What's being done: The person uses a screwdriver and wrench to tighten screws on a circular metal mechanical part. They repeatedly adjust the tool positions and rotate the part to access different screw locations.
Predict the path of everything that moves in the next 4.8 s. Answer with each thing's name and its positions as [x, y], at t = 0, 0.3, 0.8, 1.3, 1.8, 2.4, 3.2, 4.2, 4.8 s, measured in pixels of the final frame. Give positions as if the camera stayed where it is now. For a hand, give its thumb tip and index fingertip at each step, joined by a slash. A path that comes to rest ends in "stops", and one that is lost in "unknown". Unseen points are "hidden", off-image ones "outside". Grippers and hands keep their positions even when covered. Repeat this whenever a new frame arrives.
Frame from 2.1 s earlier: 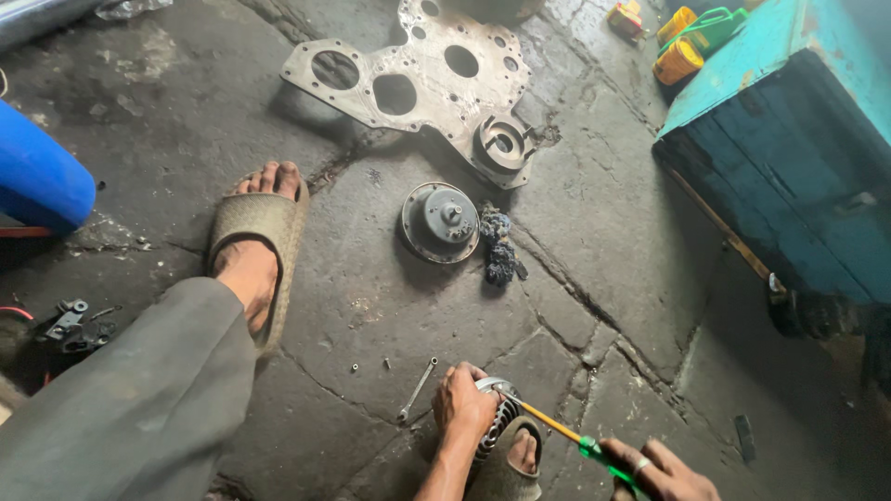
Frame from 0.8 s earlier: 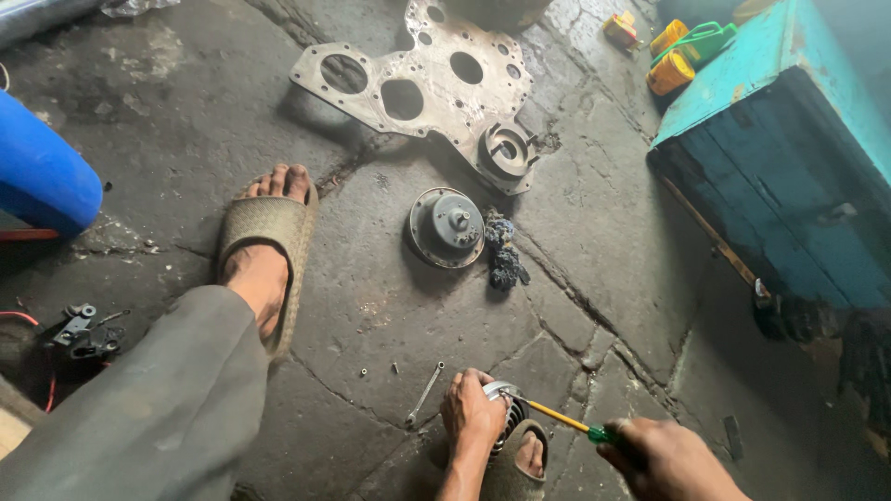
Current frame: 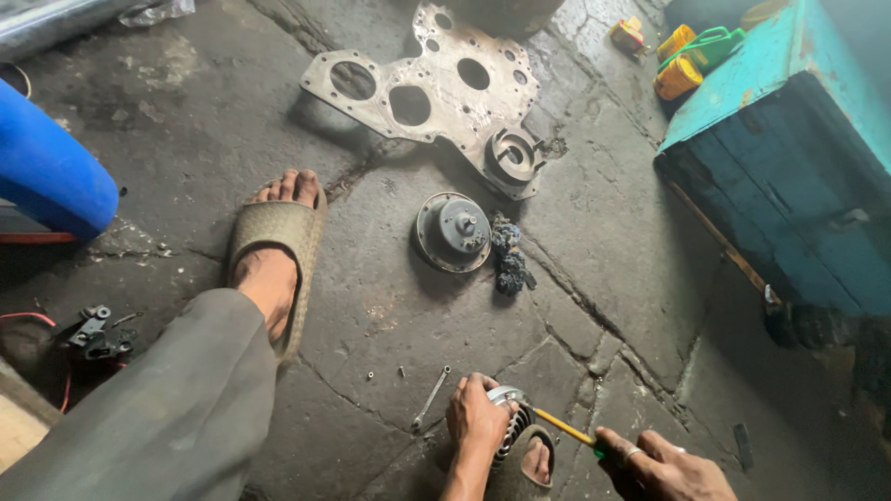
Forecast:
yellow and green screwdriver: [588, 441] [583, 445] [581, 438] [583, 434] [580, 440] [578, 415] [578, 430] [571, 434] [570, 427]
right hand: [631, 456]/[605, 423] [616, 470]/[596, 430] [619, 465]/[590, 430] [603, 455]/[589, 424] [592, 452]/[593, 444] [607, 448]/[593, 400] [595, 438]/[587, 416] [616, 474]/[578, 421] [584, 466]/[569, 410]

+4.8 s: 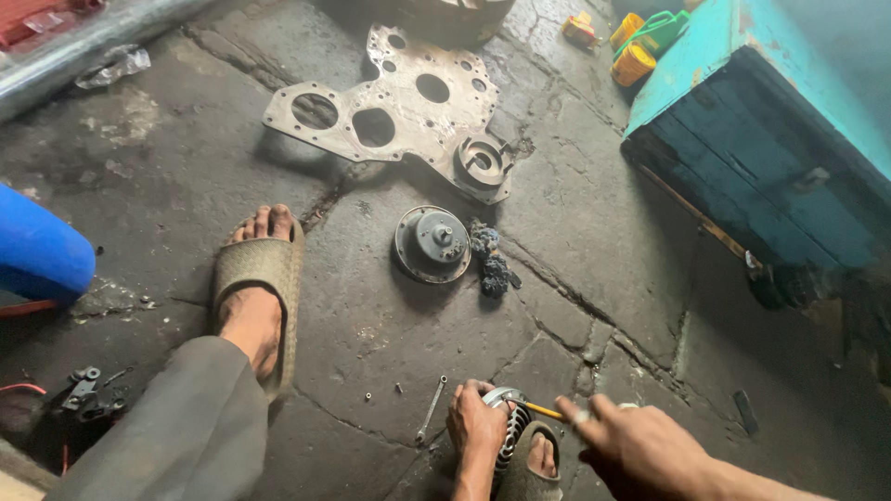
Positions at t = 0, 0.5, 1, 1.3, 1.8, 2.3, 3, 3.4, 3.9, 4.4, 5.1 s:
yellow and green screwdriver: [564, 417] [581, 422] [575, 433] [565, 426] [565, 413] [572, 427] [571, 428] [571, 419] [565, 417] [567, 416] [570, 425]
right hand: [581, 454]/[561, 401] [595, 430]/[593, 416] [596, 450]/[591, 427] [599, 459]/[570, 414] [581, 447]/[564, 387] [585, 431]/[585, 405] [574, 445]/[564, 411] [584, 424]/[575, 431] [596, 441]/[578, 409] [595, 448]/[577, 419] [577, 418]/[583, 436]

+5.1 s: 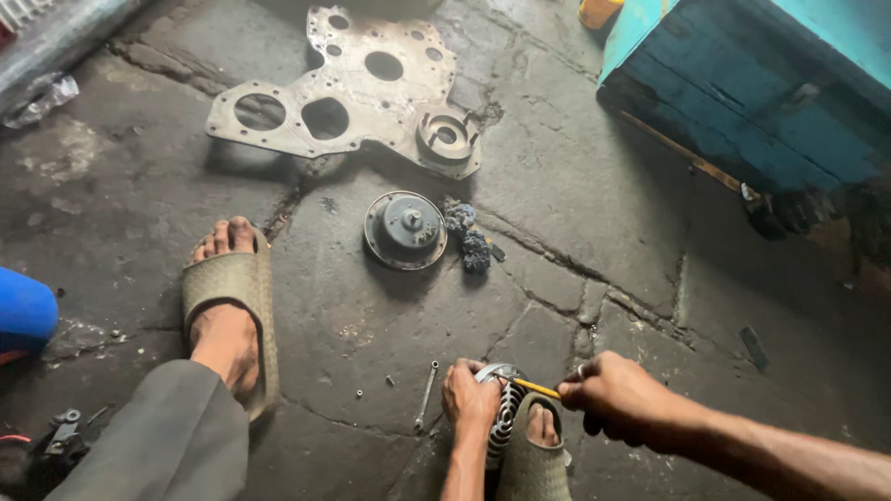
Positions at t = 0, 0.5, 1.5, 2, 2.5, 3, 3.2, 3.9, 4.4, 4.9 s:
small steel wrench: [426, 394] [426, 394] [426, 394] [426, 394] [427, 355] [455, 356] [457, 349] [470, 345] [444, 354] [449, 355]
left hand: [501, 378]/[482, 370] [499, 379]/[481, 370] [497, 385]/[478, 373] [432, 407]/[417, 388] [443, 373]/[436, 368] [458, 347]/[455, 357] [462, 343]/[461, 349] [478, 342]/[477, 344] [460, 356]/[450, 352] [462, 358]/[455, 358]
right hand: [563, 388]/[573, 404] [578, 426]/[564, 390] [572, 422]/[577, 404] [590, 421]/[584, 410] [594, 432]/[587, 419] [592, 431]/[586, 419] [591, 436]/[568, 396] [574, 419]/[585, 420] [568, 395]/[570, 409] [565, 404]/[552, 380]

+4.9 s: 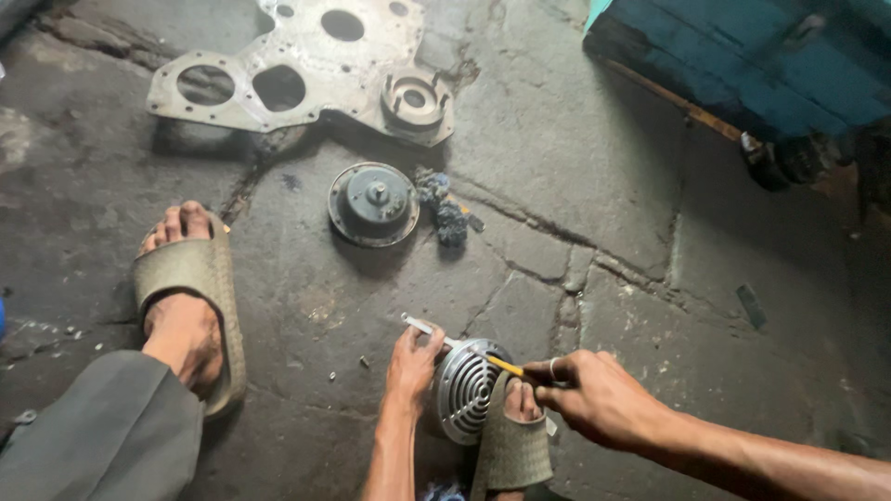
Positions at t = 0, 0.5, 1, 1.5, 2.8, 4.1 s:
right hand: [535, 375]/[523, 351] [547, 394]/[525, 365] [560, 393]/[525, 354] [531, 368]/[512, 337] [532, 359]/[528, 344] [537, 373]/[525, 355]

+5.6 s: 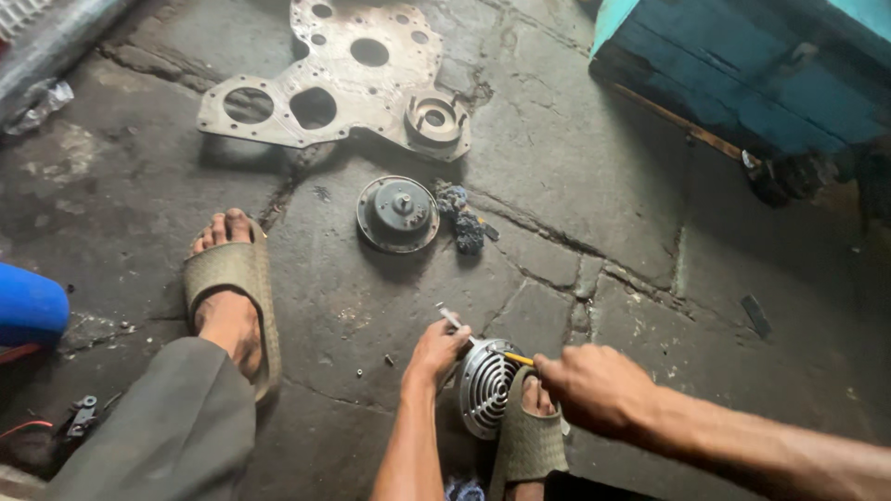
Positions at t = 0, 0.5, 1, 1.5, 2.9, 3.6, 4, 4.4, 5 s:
small steel wrench: [457, 326] [443, 351] [451, 348] [441, 349] stops
left hand: [469, 327]/[458, 318] [456, 345]/[464, 348] [467, 343]/[469, 351] [456, 345]/[464, 349] stops
right hand: [554, 383]/[538, 363] [539, 378]/[531, 344] [559, 375]/[541, 364] [564, 393]/[536, 350] [545, 375]/[536, 369] [557, 404]/[529, 368] [549, 364]/[539, 371] [560, 393]/[535, 359] [538, 393]/[527, 357]

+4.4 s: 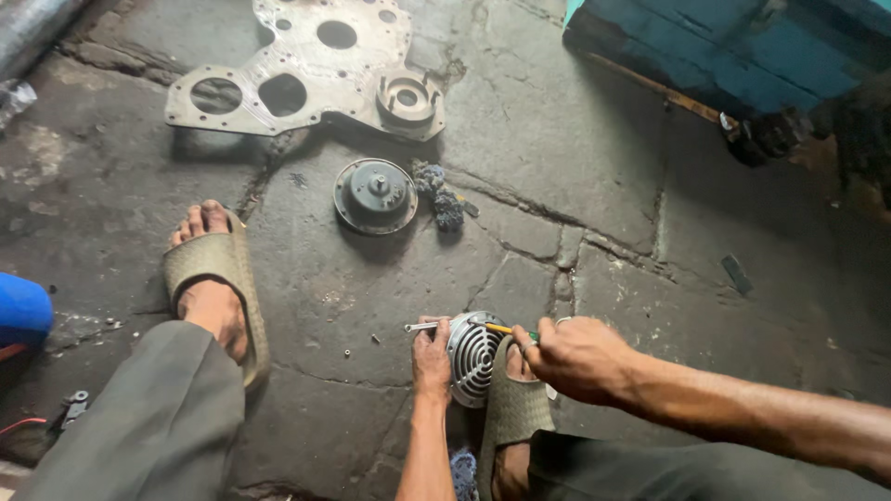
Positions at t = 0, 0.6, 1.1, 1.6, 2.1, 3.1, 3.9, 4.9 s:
yellow and green screwdriver: [521, 334] [521, 336] [526, 335] [536, 335] [523, 332] [555, 353] [549, 331] [535, 318]
small steel wrench: [427, 326] [428, 328] [424, 326] [423, 326] [423, 327] [404, 387] [370, 426] [371, 387]
left hand: [443, 320]/[449, 324] [443, 322]/[449, 324] [442, 319]/[448, 323] [440, 321]/[446, 323] [440, 319]/[446, 323] [407, 373]/[413, 359] [379, 423]/[375, 425] [331, 362]/[327, 348]
right hand: [547, 358]/[521, 327] [525, 359]/[512, 325] [544, 340]/[529, 327] [546, 352]/[537, 333] [555, 360]/[528, 326] [561, 355]/[548, 357] [545, 362]/[556, 339] [366, 339]/[366, 326]

